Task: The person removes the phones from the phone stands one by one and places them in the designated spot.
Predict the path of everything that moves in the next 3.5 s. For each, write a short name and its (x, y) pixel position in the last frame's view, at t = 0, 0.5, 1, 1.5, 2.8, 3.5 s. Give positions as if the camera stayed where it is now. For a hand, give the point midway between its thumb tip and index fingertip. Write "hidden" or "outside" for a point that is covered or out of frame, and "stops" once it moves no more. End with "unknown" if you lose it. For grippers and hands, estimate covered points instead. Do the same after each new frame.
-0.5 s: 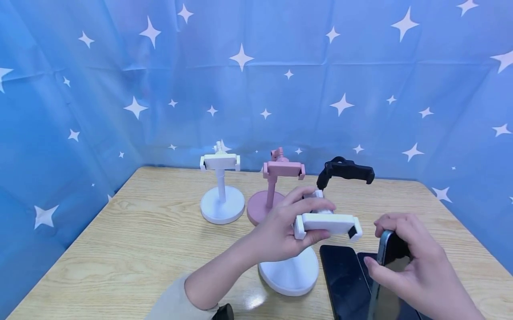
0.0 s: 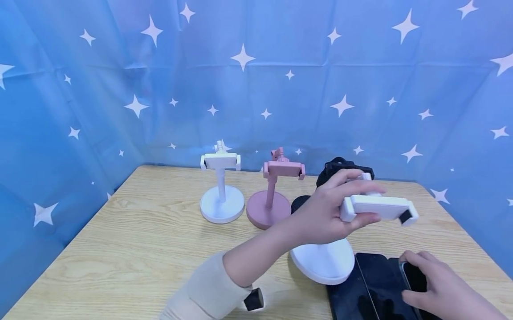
white phone stand: (345, 231) (393, 219) (400, 204) (385, 205) stops
light blue smartphone: (418, 292) (463, 301) (475, 305) (469, 302) (456, 288) (451, 285)
left hand: (387, 207) (445, 195) (449, 183) (430, 189) (429, 181) (428, 182)
right hand: (404, 276) (443, 288) (451, 288) (447, 285) (433, 267) (431, 267)

